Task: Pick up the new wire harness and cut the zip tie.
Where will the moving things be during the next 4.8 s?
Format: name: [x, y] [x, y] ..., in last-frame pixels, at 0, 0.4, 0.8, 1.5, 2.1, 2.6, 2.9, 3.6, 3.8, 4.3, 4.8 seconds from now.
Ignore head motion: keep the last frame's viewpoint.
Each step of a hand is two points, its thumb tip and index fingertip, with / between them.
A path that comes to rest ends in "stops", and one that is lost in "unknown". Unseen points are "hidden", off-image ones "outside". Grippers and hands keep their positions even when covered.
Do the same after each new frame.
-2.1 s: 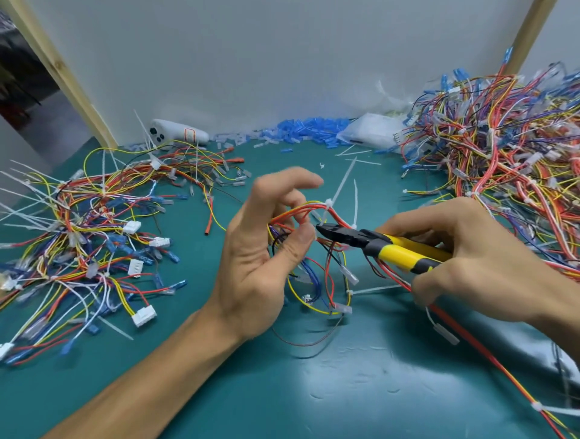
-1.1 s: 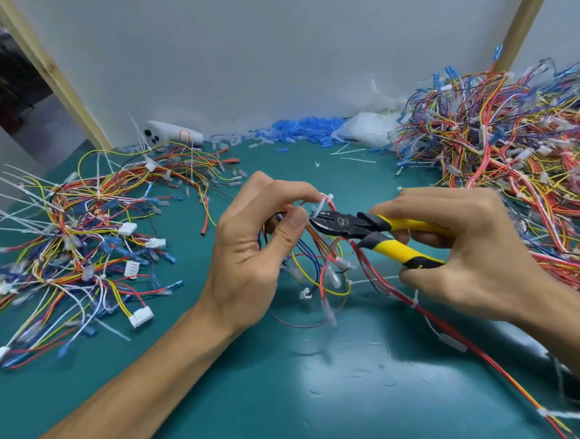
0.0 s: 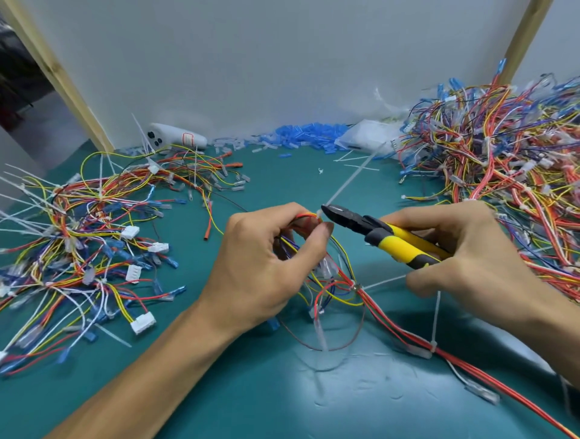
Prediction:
yellow and black cutting pliers: [388, 237] [384, 242] [390, 242] [394, 242] [392, 238] [387, 248] [383, 250] [379, 250] [378, 249] [379, 257] [376, 263]
red and yellow wire harness with zip ties: [344, 279] [338, 287] [346, 291] [350, 285] [351, 286] [355, 293] [358, 290] [355, 290] [356, 291] [363, 294] [367, 302]
left hand: [324, 224]/[317, 241] [320, 227]/[313, 250] [327, 229]/[318, 248] [325, 226]/[316, 246] [328, 233]/[321, 251] [341, 242]/[332, 253] [338, 248]/[331, 249] [342, 240]/[335, 251] [338, 236]/[329, 246] [338, 243]/[328, 255] [338, 243]/[330, 260]
right hand: [409, 288]/[368, 244] [423, 305]/[364, 256] [417, 303]/[361, 244] [427, 300]/[366, 241] [422, 298]/[369, 242] [413, 296]/[362, 248] [413, 289]/[360, 249] [400, 285]/[370, 262] [401, 288]/[356, 250] [397, 285]/[359, 265] [397, 285]/[352, 258]

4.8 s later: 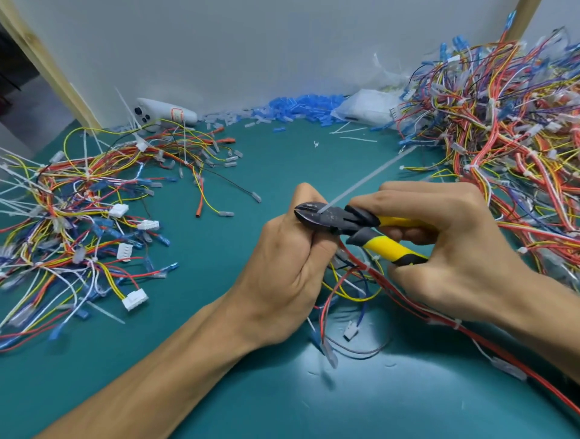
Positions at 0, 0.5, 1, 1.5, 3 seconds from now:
yellow and black cutting pliers: [370, 231] [374, 214] [373, 226] [376, 221] [374, 225]
red and yellow wire harness with zip ties: [361, 272] [351, 275] [353, 283] [348, 285] [357, 278]
left hand: [331, 212]/[323, 230] [326, 202]/[313, 241] [331, 210]/[327, 240] [331, 215]/[331, 243] [320, 222]/[331, 235]
right hand: [392, 253]/[345, 226] [395, 250]/[348, 214] [398, 256]/[345, 226] [392, 246]/[352, 223] [382, 242]/[354, 236]

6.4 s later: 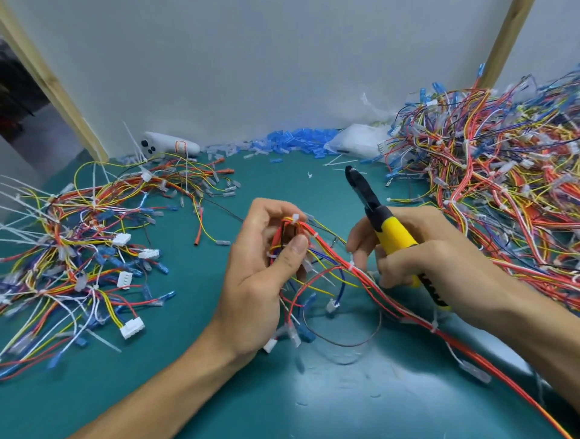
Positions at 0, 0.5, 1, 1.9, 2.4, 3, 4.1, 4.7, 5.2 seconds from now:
yellow and black cutting pliers: [390, 231] [388, 230] [390, 227] [379, 237] [405, 212] [400, 225] [400, 227] [418, 208] [419, 211]
red and yellow wire harness with zip ties: [344, 267] [356, 265] [359, 259] [351, 263] [351, 250] [344, 269] [345, 270] [356, 261] [351, 273]
left hand: [306, 238]/[304, 224] [318, 249]/[317, 211] [310, 256]/[322, 232] [316, 235]/[313, 220] [299, 259]/[301, 223] [263, 246]/[270, 205] [251, 214]/[269, 223] [320, 232]/[316, 209] [374, 272]/[344, 270]
right hand: [374, 280]/[345, 252] [364, 272]/[348, 256] [354, 263]/[363, 252] [345, 266]/[349, 257] [359, 259]/[362, 236] [374, 261]/[375, 252] [361, 262]/[389, 251] [358, 241]/[389, 224] [351, 250]/[391, 230]

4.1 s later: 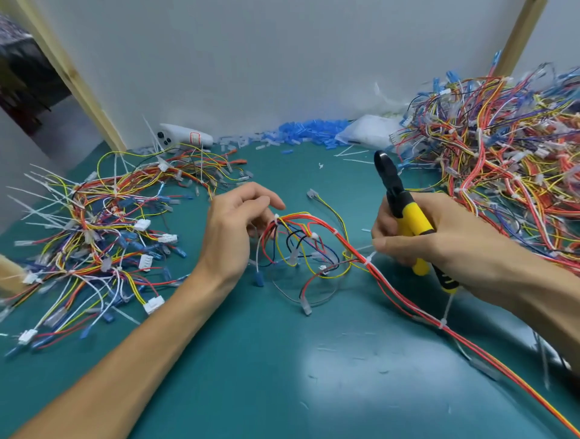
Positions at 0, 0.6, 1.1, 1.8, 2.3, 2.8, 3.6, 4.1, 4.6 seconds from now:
yellow and black cutting pliers: [410, 213] [428, 193] [429, 195] [438, 191] [427, 189] [387, 228] [379, 224] [379, 227] [373, 219]
red and yellow wire harness with zip ties: [355, 253] [366, 244] [361, 254] [358, 276] [338, 274] [324, 274] [318, 280] [306, 288] [303, 292]
left hand: [265, 200]/[282, 209] [332, 214]/[328, 193] [384, 254]/[355, 253] [362, 275]/[351, 258] [342, 230]/[333, 236] [331, 220]/[318, 229] [329, 224]/[317, 231] [326, 219]/[311, 249] [319, 212]/[308, 248]
right hand: [371, 246]/[399, 236] [369, 225]/[399, 209] [362, 232]/[402, 214] [376, 224]/[415, 207] [373, 200]/[390, 200] [360, 253]/[361, 237] [376, 241]/[368, 247] [392, 249]/[360, 258] [380, 241]/[364, 208]

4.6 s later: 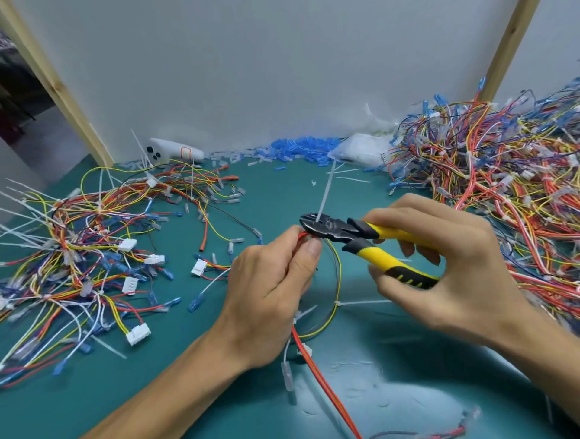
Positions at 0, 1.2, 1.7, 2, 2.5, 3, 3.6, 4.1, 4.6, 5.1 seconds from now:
yellow and black cutting pliers: [370, 243] [365, 249] [369, 246] [365, 248] [365, 246] [369, 256] [369, 253] [366, 250] [366, 248] [367, 254]
red and yellow wire harness with zip ties: [299, 321] [296, 328] [305, 331] [305, 330] [301, 327] [298, 325] [291, 325] [285, 320] [294, 327] [294, 331]
left hand: [315, 237]/[304, 274] [320, 241]/[305, 271] [311, 238]/[307, 249] [308, 236]/[307, 240] [308, 240]/[311, 249] [308, 240]/[299, 258] [311, 243]/[308, 258] [311, 239]/[302, 272] [311, 238]/[302, 259] [314, 240]/[301, 260]
right hand: [377, 266]/[361, 232] [399, 294]/[341, 243] [416, 293]/[345, 221] [409, 300]/[340, 224] [414, 303]/[356, 232] [407, 311]/[353, 250] [392, 273]/[351, 244] [408, 234]/[366, 215] [394, 279]/[353, 227] [393, 285]/[349, 241]

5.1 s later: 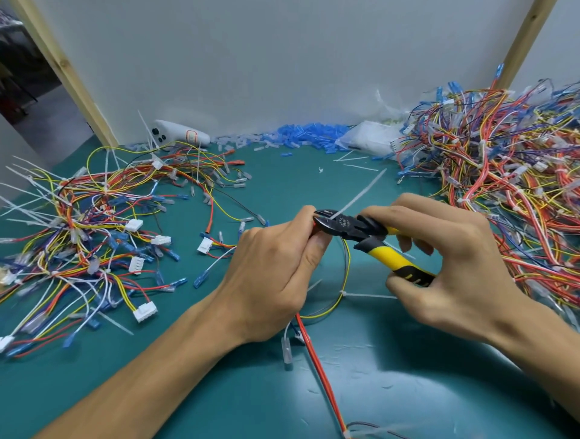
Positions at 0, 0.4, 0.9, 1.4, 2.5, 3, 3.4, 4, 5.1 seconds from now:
left hand: [323, 223]/[309, 243] [324, 228]/[308, 250] [322, 225]/[308, 246] [320, 227]/[306, 248] [321, 224]/[310, 243] [318, 226]/[312, 243] [317, 225]/[311, 247] [318, 229]/[312, 249] [313, 222]/[296, 251]
right hand: [401, 270]/[358, 226] [396, 257]/[363, 236] [399, 268]/[359, 224] [379, 251]/[360, 233] [378, 246]/[361, 221] [368, 246]/[360, 234] [367, 249]/[364, 229] [365, 252]/[363, 245] [362, 252]/[361, 240]

